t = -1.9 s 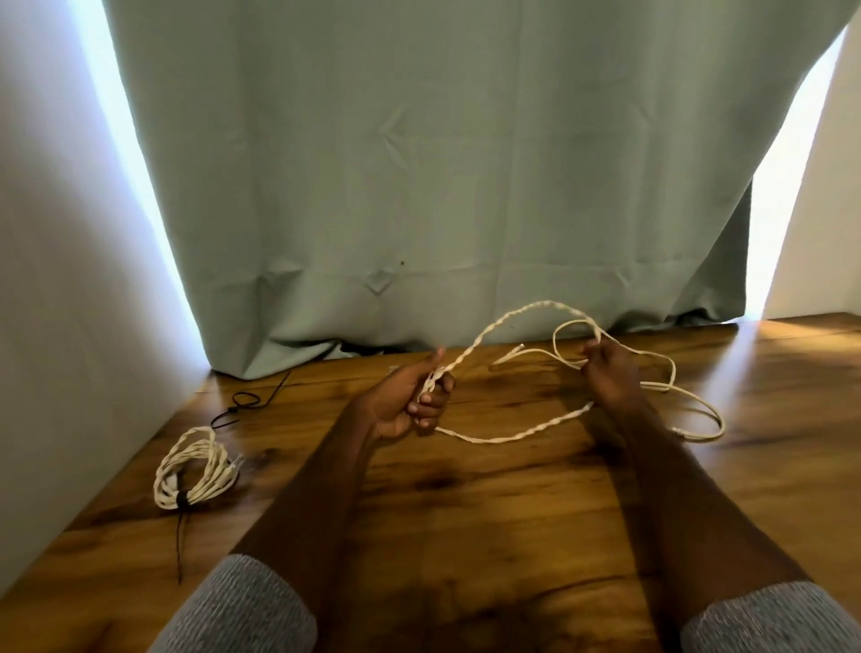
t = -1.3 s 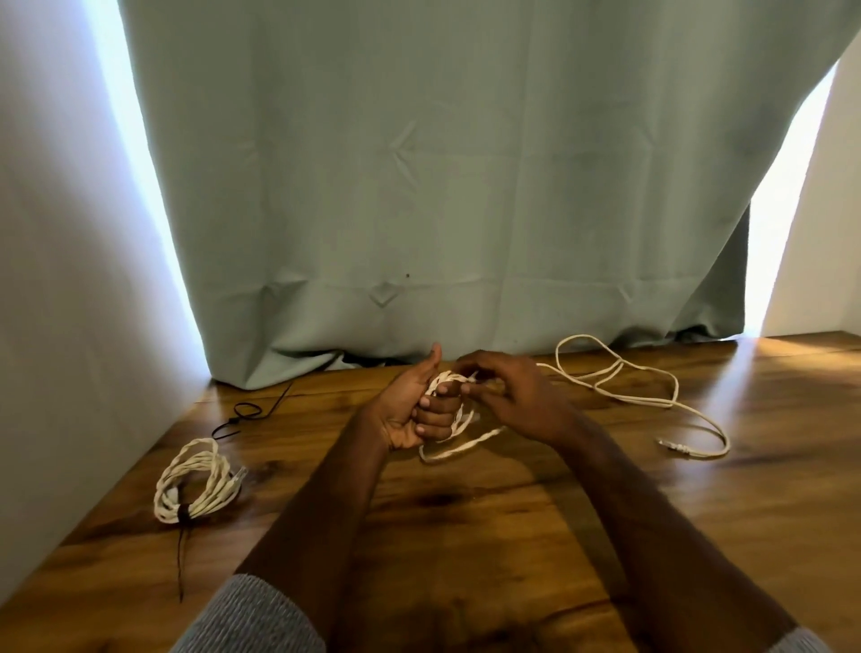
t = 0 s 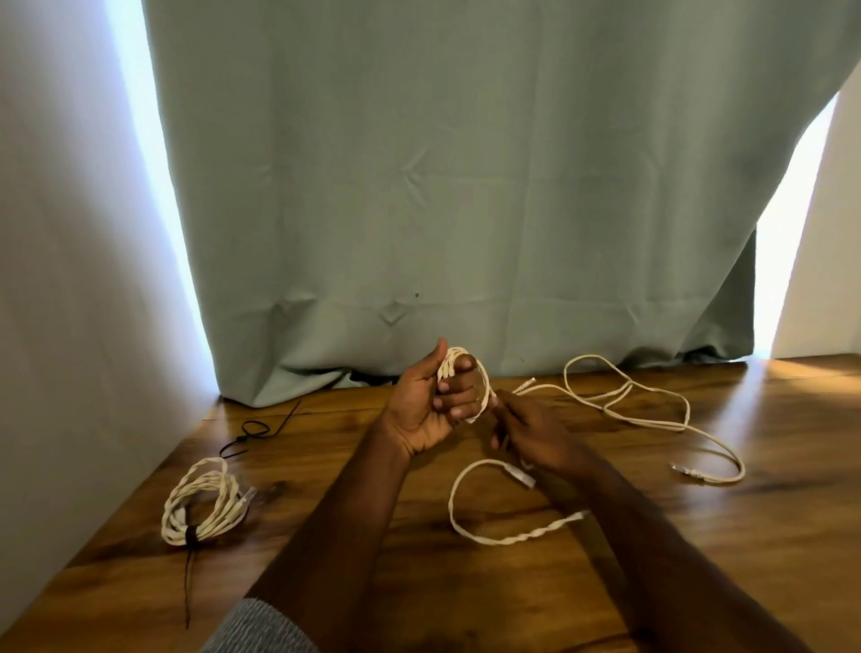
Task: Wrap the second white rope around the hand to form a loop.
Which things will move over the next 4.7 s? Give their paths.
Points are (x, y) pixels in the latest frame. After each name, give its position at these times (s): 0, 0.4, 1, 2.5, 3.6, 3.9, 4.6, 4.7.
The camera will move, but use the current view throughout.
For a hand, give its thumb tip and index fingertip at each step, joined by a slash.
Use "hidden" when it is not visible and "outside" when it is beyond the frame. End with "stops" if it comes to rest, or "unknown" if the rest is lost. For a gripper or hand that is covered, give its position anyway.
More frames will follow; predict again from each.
twisted white rope: (471, 388) (455, 389) (470, 428) (461, 408) (469, 426) (472, 411) (468, 403) (462, 388)
left hand: (453, 342)/(473, 370) (443, 339)/(469, 338) (458, 374)/(467, 401) (457, 379)/(453, 424) (451, 367)/(456, 415) (456, 377)/(459, 403) (443, 360)/(454, 392) (433, 350)/(448, 378)
right hand: (492, 398)/(478, 406) (470, 468)/(458, 451) (505, 469)/(474, 430) (519, 376)/(525, 337) (469, 391)/(473, 408) (472, 379)/(467, 389) (497, 373)/(486, 384) (500, 376)/(488, 386)

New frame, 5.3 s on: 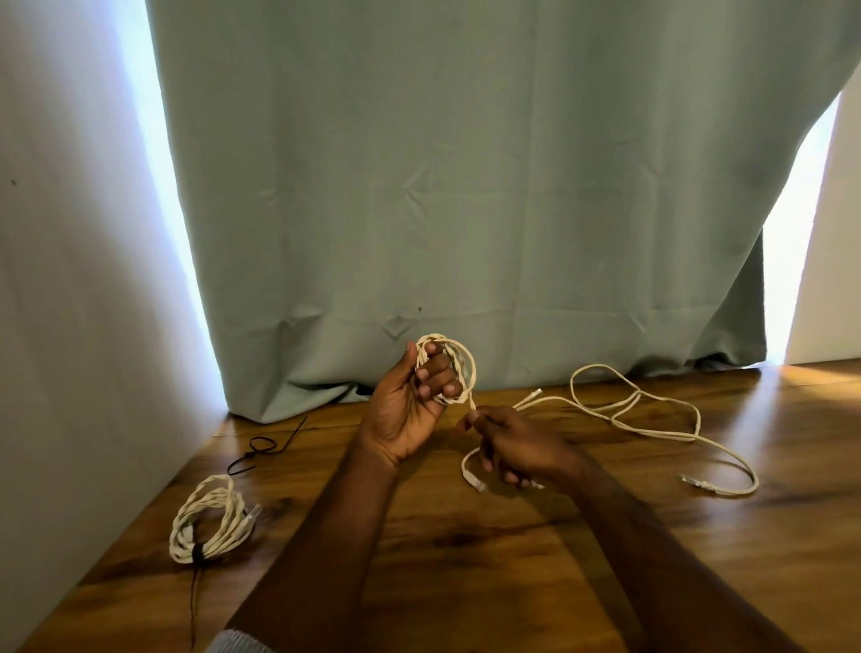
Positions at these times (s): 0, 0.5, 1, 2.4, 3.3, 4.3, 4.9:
twisted white rope: (451, 370) (428, 367) (458, 398) (473, 435) (476, 420) (442, 389) (477, 409)
left hand: (431, 342)/(439, 352) (409, 332)/(434, 338) (450, 377)/(451, 387) (458, 381)/(457, 419) (465, 380)/(465, 408) (430, 371)/(434, 376) (489, 411)/(508, 412)
right hand: (475, 409)/(460, 426) (440, 464)/(442, 482) (463, 434)/(452, 433) (484, 385)/(475, 404) (482, 392)/(474, 408) (481, 435)/(462, 449) (469, 411)/(470, 407)

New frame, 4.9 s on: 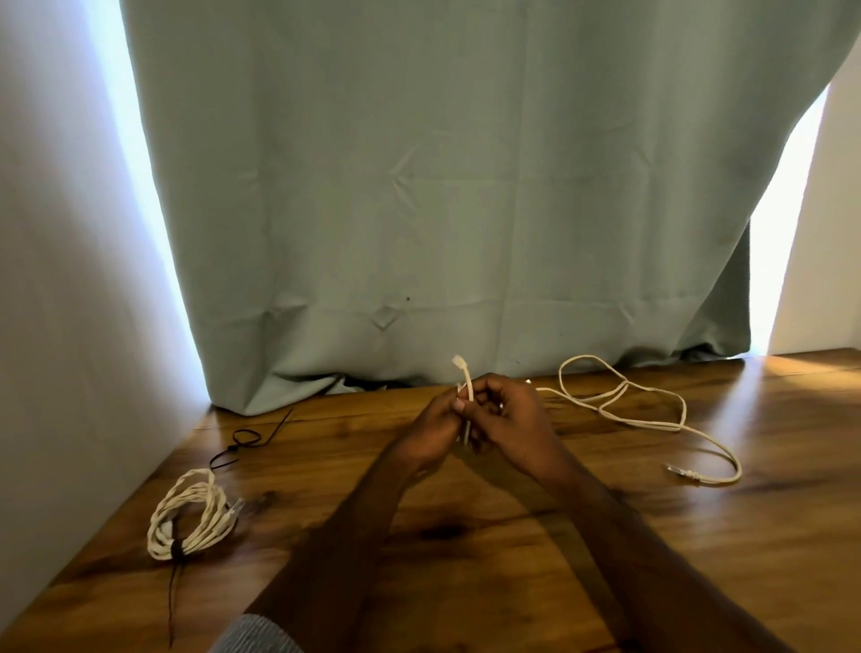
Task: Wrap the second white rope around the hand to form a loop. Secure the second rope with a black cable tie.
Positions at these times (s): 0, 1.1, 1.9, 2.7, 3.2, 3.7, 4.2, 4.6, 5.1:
twisted white rope: (465, 400) (476, 429) (399, 445) (232, 417) (221, 422) (268, 428) (374, 431) (362, 432) (369, 430)
long black cable tie: (253, 436) (253, 436) (253, 436) (270, 425) (310, 415) (351, 405) (409, 397) (389, 412) (375, 414)
left hand: (477, 402)/(497, 403) (484, 421)/(494, 422) (391, 412)/(403, 438) (197, 398)/(221, 412) (181, 414)/(208, 418) (228, 412)/(253, 416) (349, 408)/(364, 419) (335, 415)/(351, 422) (346, 409)/(364, 416)
right hand: (457, 402)/(458, 398) (483, 375)/(494, 413) (425, 380)/(403, 426) (269, 440)/(266, 436) (247, 437)/(254, 440) (366, 409)/(361, 415) (414, 419)/(412, 419) (403, 413)/(401, 411) (384, 436)/(381, 432)

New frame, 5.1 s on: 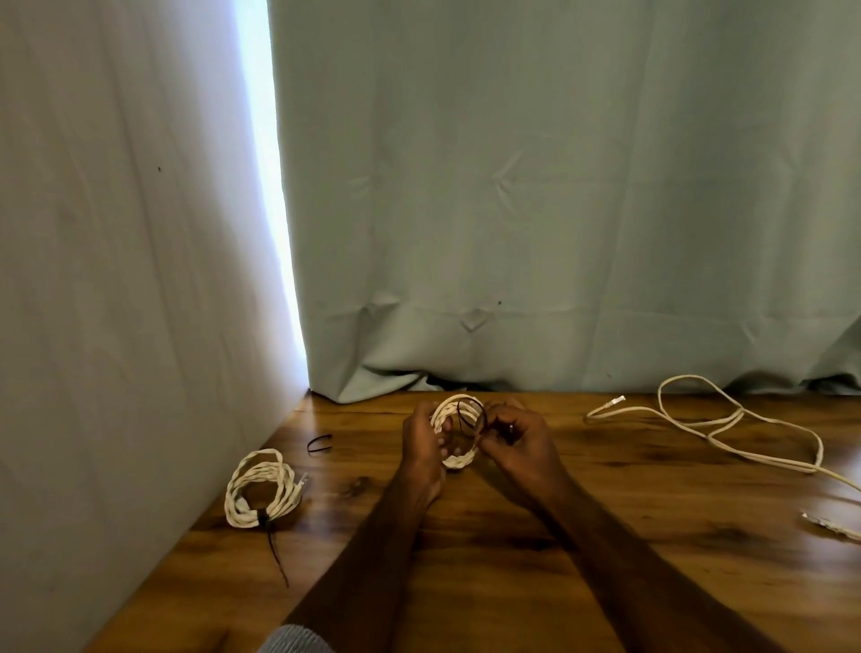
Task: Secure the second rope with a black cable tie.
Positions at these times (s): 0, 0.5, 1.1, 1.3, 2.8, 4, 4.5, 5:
twisted white rope: (459, 431) (469, 441) (486, 454) (494, 460) (502, 454) (500, 462) (506, 463) (506, 465)
long black cable tie: (471, 416) (470, 410) (476, 416) (500, 413) (513, 407) (517, 401) (526, 411) (523, 406)
left hand: (436, 408)/(454, 416) (457, 412)/(474, 418) (482, 417)/(486, 432) (489, 419)/(497, 440) (495, 411)/(498, 414) (506, 426)/(513, 433) (518, 430)/(518, 435) (517, 430)/(515, 436)
right hand: (475, 439)/(473, 435) (482, 435)/(476, 425) (486, 406)/(478, 413) (503, 394)/(499, 399) (496, 407)/(497, 407) (509, 411)/(519, 389) (531, 400)/(536, 393) (534, 382)/(539, 377)

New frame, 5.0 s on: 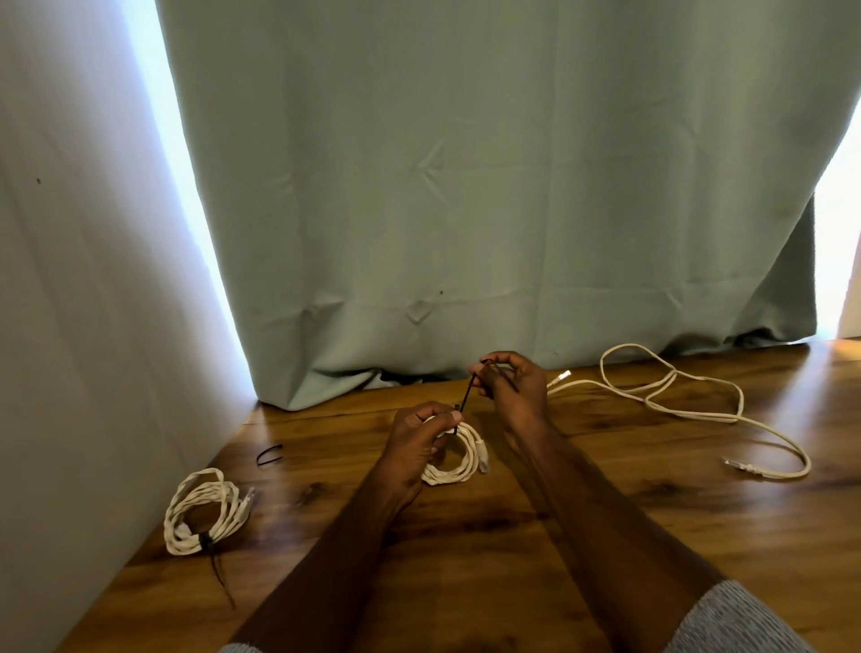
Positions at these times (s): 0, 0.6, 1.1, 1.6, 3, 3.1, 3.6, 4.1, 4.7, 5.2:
twisted white rope: (455, 452) (442, 442) (425, 441) (430, 441) (447, 443) (452, 447) (472, 452) (460, 439) (445, 446) (443, 446)
long black cable tie: (467, 392) (435, 389) (419, 404) (424, 403) (444, 407) (456, 398) (478, 392) (465, 387) (436, 412) (435, 413)
left hand: (462, 416)/(461, 422) (430, 407)/(434, 414) (411, 407)/(415, 413) (418, 407)/(420, 412) (440, 404)/(438, 420) (448, 406)/(450, 417) (467, 411)/(468, 419) (447, 404)/(452, 407) (434, 415)/(432, 420) (433, 409)/(435, 412)
right hand: (478, 367)/(482, 362) (429, 375)/(431, 372) (419, 399)/(412, 398) (425, 393)/(431, 363) (450, 403)/(448, 387) (452, 401)/(461, 377) (480, 383)/(480, 386) (475, 369)/(476, 371) (437, 403)/(437, 399) (433, 403)/(437, 370)

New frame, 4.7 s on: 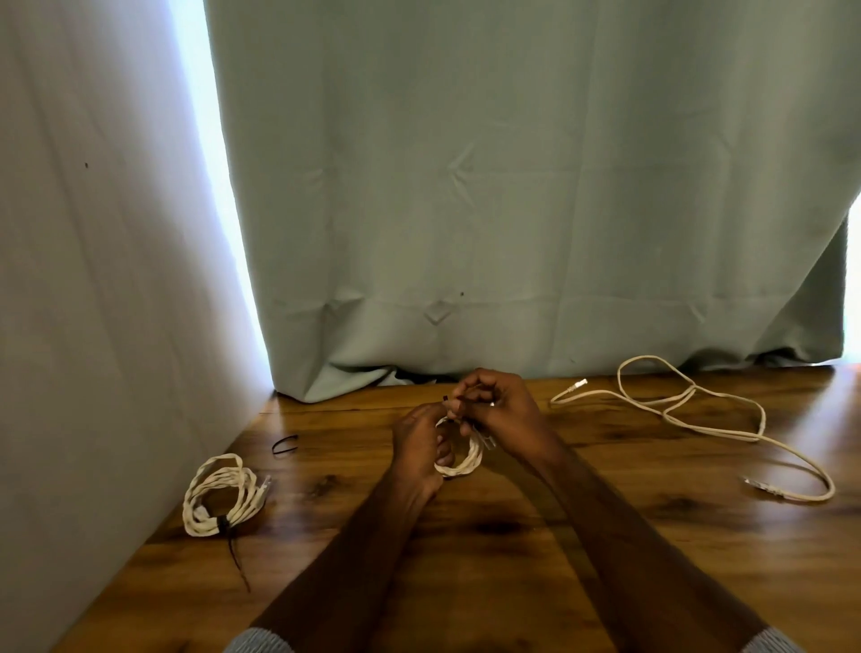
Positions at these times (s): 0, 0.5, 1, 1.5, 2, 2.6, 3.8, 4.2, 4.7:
twisted white rope: (460, 447) (458, 446) (455, 442) (460, 440) (481, 453) (484, 446) (479, 448) (478, 448) (471, 449)
long black cable tie: (453, 412) (453, 413) (452, 410) (454, 410) (480, 409) (493, 398) (482, 405) (481, 406) (474, 407)
left hand: (451, 415)/(449, 421) (449, 410)/(452, 413) (446, 407)/(449, 411) (450, 404)/(452, 412) (478, 413)/(481, 419) (489, 407)/(496, 413) (476, 407)/(484, 412) stops
right hand: (454, 404)/(455, 400) (451, 403)/(456, 371) (449, 423)/(452, 403) (473, 396)/(456, 398) (477, 409)/(474, 408) (493, 391)/(491, 392) (493, 393)/(487, 388) (487, 398)/(481, 390) (477, 402)/(470, 391)

